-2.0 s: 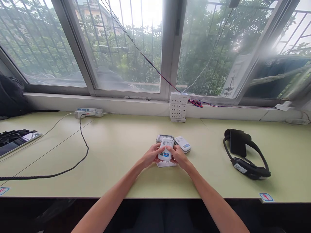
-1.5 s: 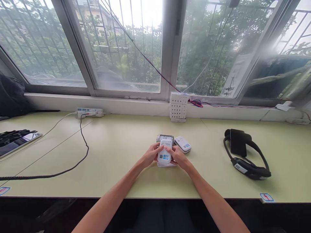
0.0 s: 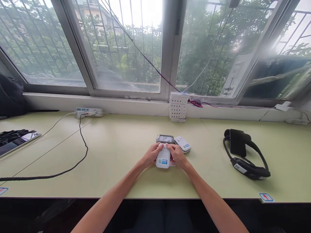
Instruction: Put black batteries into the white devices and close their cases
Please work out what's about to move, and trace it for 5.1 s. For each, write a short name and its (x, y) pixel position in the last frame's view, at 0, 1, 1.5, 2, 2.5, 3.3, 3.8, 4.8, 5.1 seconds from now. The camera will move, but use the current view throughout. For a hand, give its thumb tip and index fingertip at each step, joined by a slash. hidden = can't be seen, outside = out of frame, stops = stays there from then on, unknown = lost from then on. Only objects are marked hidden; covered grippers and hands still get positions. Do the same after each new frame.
white device with blue label: (163, 156) (163, 145) (175, 138) (181, 139) stops
white device body with battery compartment: (165, 138) (165, 138) (165, 138) (165, 138) (165, 138) (165, 139) (165, 140) (163, 144) (163, 145)
left hand: (164, 145)/(164, 150) (162, 143)/(159, 145) (162, 142)/(160, 146) (163, 145)/(161, 145) (161, 146)/(160, 145) (155, 144)/(157, 144) (155, 144)/(157, 144) (160, 142)/(156, 143) (160, 142)/(157, 143)
right hand: (166, 144)/(169, 152) (162, 152)/(164, 141) (173, 142)/(178, 136) (180, 143)/(184, 138) (180, 143)/(183, 138) (173, 149)/(166, 147) (173, 147)/(166, 143) (171, 150)/(166, 147) (169, 150)/(165, 148)

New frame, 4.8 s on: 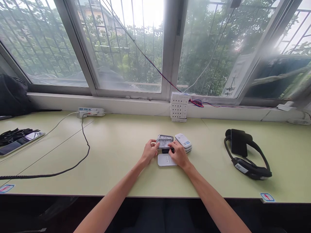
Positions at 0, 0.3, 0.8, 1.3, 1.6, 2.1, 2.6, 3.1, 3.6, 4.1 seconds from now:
white device body with battery compartment: (164, 144) (164, 145) (158, 141) stops
left hand: (161, 142)/(157, 142) (161, 142)/(158, 142) (150, 137)/(150, 139) (149, 138)/(150, 140) (149, 138)/(149, 140) (149, 138)/(149, 140) (149, 138)/(149, 140) (149, 138)/(149, 140) (149, 137)/(149, 140) (152, 138)/(153, 138)
right hand: (172, 149)/(167, 147) (170, 150)/(166, 147) (168, 148)/(167, 145) (166, 153)/(166, 146) (166, 153)/(165, 147) (165, 151)/(166, 148) (165, 150)/(166, 147) (166, 147)/(169, 150) (169, 147)/(168, 149) (169, 147)/(165, 145)

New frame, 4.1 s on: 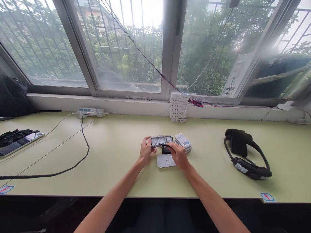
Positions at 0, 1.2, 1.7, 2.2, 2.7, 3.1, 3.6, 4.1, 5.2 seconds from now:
white device body with battery compartment: (158, 141) (163, 145) stops
left hand: (152, 138)/(153, 138) (163, 142)/(161, 141) (162, 142)/(160, 140) (161, 142)/(159, 139) (161, 142)/(160, 139) (162, 142)/(161, 139) (162, 143)/(163, 139) (162, 142)/(162, 140) (162, 142)/(161, 142)
right hand: (169, 147)/(165, 145) (171, 147)/(164, 141) (172, 148)/(165, 140) (173, 145)/(168, 139) (175, 141)/(173, 137) (173, 140)/(171, 138) (173, 141)/(170, 142) (171, 141)/(170, 143) (167, 145)/(169, 144)

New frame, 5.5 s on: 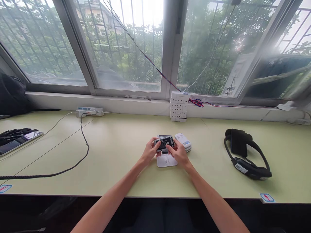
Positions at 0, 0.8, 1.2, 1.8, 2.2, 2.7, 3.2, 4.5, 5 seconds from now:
white device body with battery compartment: (164, 144) (164, 144) (164, 143) (160, 140) (157, 140) (156, 141) (156, 141) (162, 144) (160, 146)
black battery: (165, 143) (165, 143) (165, 143) (161, 139) (157, 139) (156, 141) (157, 141) (163, 143) (160, 145)
white back cover: (167, 161) (167, 161) (167, 161) (167, 161) (167, 161) (164, 159) (164, 158) (164, 150) (165, 152)
left hand: (162, 141)/(160, 142) (162, 141)/(160, 142) (162, 142)/(161, 142) (156, 137)/(156, 140) (150, 136)/(151, 141) (148, 135)/(150, 141) (151, 135)/(151, 140) (159, 139)/(160, 142) (156, 137)/(160, 140)
right hand: (167, 145)/(169, 144) (167, 145)/(168, 144) (167, 145)/(169, 144) (165, 148)/(166, 146) (159, 171)/(157, 156) (160, 161)/(161, 162) (162, 155)/(162, 159) (162, 155)/(161, 155) (168, 146)/(166, 148)

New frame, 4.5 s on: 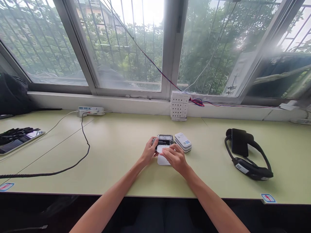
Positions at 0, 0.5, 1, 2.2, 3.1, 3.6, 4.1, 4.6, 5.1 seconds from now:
white back cover: (164, 150) (165, 152) (166, 150) (163, 143) (163, 144) (163, 143) (167, 145) (165, 142) (165, 142)
left hand: (159, 139)/(160, 141) (156, 137)/(160, 140) (167, 147)/(165, 143) (159, 139)/(159, 140) (159, 141)/(160, 141) (159, 141)/(160, 140) (164, 144)/(164, 149) (163, 143)/(162, 147) (164, 143)/(162, 148)
right hand: (162, 154)/(161, 154) (168, 146)/(166, 148) (169, 143)/(166, 145) (164, 148)/(165, 139) (164, 148)/(165, 140) (165, 146)/(169, 137) (173, 140)/(175, 136) (167, 144)/(168, 142) (165, 146)/(166, 152)

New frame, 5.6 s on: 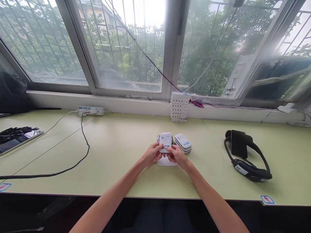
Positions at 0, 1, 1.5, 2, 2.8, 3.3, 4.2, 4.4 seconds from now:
white device body with battery compartment: (165, 143) (165, 146) (166, 150) (166, 153) (166, 156) (166, 158) (165, 153) (164, 147)
white back cover: (165, 143) (165, 146) (166, 150) (166, 153) (166, 156) (166, 158) (165, 153) (164, 147)
left hand: (164, 144)/(164, 149) (164, 144)/(166, 146) (165, 145)/(167, 148) (166, 146)/(169, 148) (166, 146)/(167, 150) (166, 146)/(166, 152) (162, 142)/(162, 148) (160, 140)/(159, 145)
right hand: (166, 147)/(168, 153) (166, 146)/(169, 153) (167, 145)/(168, 151) (168, 143)/(168, 151) (169, 143)/(171, 152) (167, 144)/(171, 154) (166, 145)/(168, 149) (165, 147)/(167, 143)

